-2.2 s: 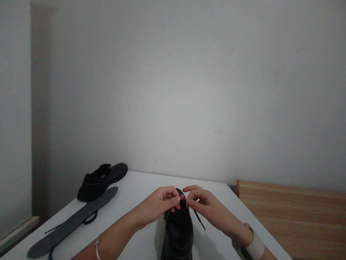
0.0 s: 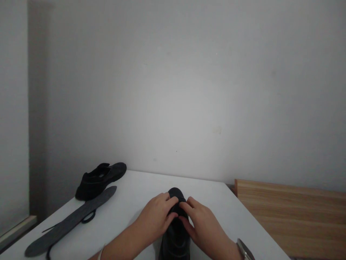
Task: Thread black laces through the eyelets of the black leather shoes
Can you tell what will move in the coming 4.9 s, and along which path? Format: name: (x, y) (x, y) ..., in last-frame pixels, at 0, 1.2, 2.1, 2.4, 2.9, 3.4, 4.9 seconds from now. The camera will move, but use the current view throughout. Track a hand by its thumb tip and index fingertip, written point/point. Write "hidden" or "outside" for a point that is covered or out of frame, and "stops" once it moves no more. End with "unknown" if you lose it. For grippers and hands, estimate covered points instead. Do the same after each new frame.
black shoelace: (178, 205) (181, 197) (182, 201) (181, 200) (178, 206) (180, 200) (180, 201)
left hand: (173, 214)/(178, 209) (185, 188)/(184, 195) (177, 201)/(183, 202) (182, 204)/(184, 206) (170, 208)/(166, 211) (181, 194)/(181, 194) (184, 203)/(183, 206)
right hand: (185, 217)/(177, 210) (181, 185)/(180, 187) (190, 201)/(185, 203) (179, 198)/(177, 199) (191, 198)/(190, 201) (182, 198)/(181, 201) (182, 202)/(181, 196)

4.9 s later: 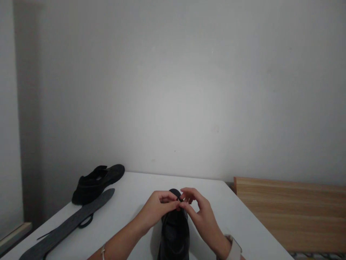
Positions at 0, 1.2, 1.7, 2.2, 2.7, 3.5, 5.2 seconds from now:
black leather shoe: (175, 227) (175, 227) (175, 227) (174, 226) (195, 220) (231, 192) (218, 191)
black leather shoe: (97, 183) (97, 183) (97, 183) (97, 183) (99, 183) (117, 169) (162, 224)
gray insole: (68, 226) (68, 226) (68, 226) (68, 226) (68, 226) (68, 226) (113, 213)
black shoelace: (179, 201) (178, 205) (176, 208) (175, 209) (175, 209) hidden hidden
left hand: (182, 203)/(182, 206) (175, 203)/(180, 208) (172, 209)/(171, 217) (133, 190)/(136, 182) (85, 188)/(91, 179) (114, 181)/(114, 180) (116, 195)/(116, 185)
right hand: (181, 202)/(180, 196) (179, 200)/(177, 204) (185, 206)/(182, 206) outside/(172, 235) (205, 233)/(206, 234) (237, 198)/(236, 194) (173, 240)/(170, 218)

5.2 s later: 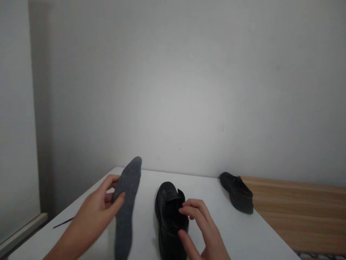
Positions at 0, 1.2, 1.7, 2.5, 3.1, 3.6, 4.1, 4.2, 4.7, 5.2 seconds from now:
black leather shoe: (171, 219) (184, 220) (186, 223) (185, 226) (184, 225) (179, 225) (178, 230) (178, 226) (178, 229) (179, 219)
gray insole: (127, 206) (202, 200) (203, 206) (186, 210) hidden hidden hidden hidden hidden hidden
left hand: (127, 190)/(126, 180) (172, 190)/(172, 197) (170, 191)/(175, 191) (170, 204)/(174, 189) (170, 206)/(175, 189) (168, 196)/(178, 185) (170, 195)/(179, 185) (170, 194)/(178, 186) (170, 195)/(177, 187) (171, 189)/(177, 193)
right hand: (182, 234)/(179, 213) (196, 190)/(195, 195) (225, 212)/(222, 215) (188, 217)/(184, 220) (180, 211)/(179, 217) (194, 223)/(187, 229) (174, 232)/(174, 238) (176, 221)/(174, 223) (182, 226)/(180, 225) (179, 189)/(179, 194)

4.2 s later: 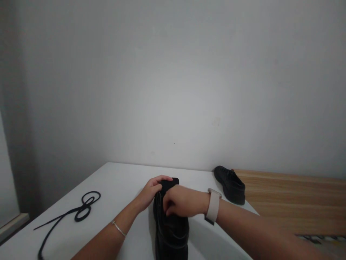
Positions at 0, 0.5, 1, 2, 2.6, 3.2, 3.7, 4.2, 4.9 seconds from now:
black shoelace: (79, 209) (79, 209) (79, 209) hidden (98, 208) (145, 210) (145, 217) (132, 229) (157, 202)
left hand: (164, 190)/(172, 181) (163, 190)/(171, 182) (164, 184)/(171, 189) unknown
right hand: (170, 217)/(167, 219) (175, 222)/(174, 220) (172, 184)/(172, 189) (193, 198)/(190, 198) (134, 245)/(131, 252) unknown

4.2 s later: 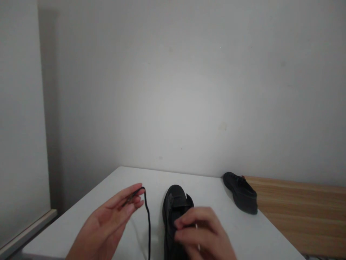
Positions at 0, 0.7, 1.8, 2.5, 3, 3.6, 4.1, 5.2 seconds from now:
black shoelace: (149, 224) (168, 204) (169, 191) (178, 193) (178, 193) (178, 192) (180, 191) (181, 187)
left hand: (133, 202)/(137, 189) (87, 176)/(88, 171) (136, 175)/(136, 176) (170, 194)/(170, 198) (170, 196)/(171, 198) (176, 188)/(174, 195) (171, 193)/(173, 196) (176, 181)/(177, 179)

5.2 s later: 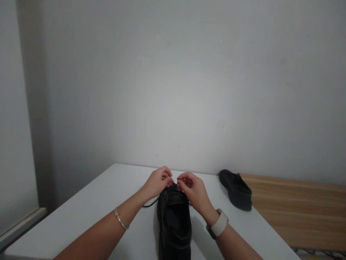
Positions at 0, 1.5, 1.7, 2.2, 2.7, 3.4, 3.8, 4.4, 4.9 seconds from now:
black shoelace: (175, 186) (185, 163) (186, 164) (185, 161) (174, 184) (171, 191) (172, 193) stops
left hand: (171, 179)/(172, 177) (183, 210)/(183, 193) (183, 210)/(182, 194) (195, 160)/(191, 159) (139, 133)/(145, 131) (148, 181)/(152, 180) (157, 198)/(160, 199) (160, 198)/(163, 201) (161, 197)/(166, 200)
right hand: (178, 180)/(178, 180) (208, 106)/(212, 110) (213, 107)/(216, 109) (192, 116)/(198, 118) (235, 133)/(237, 136) (198, 189)/(197, 189) (185, 192)/(185, 195) stops

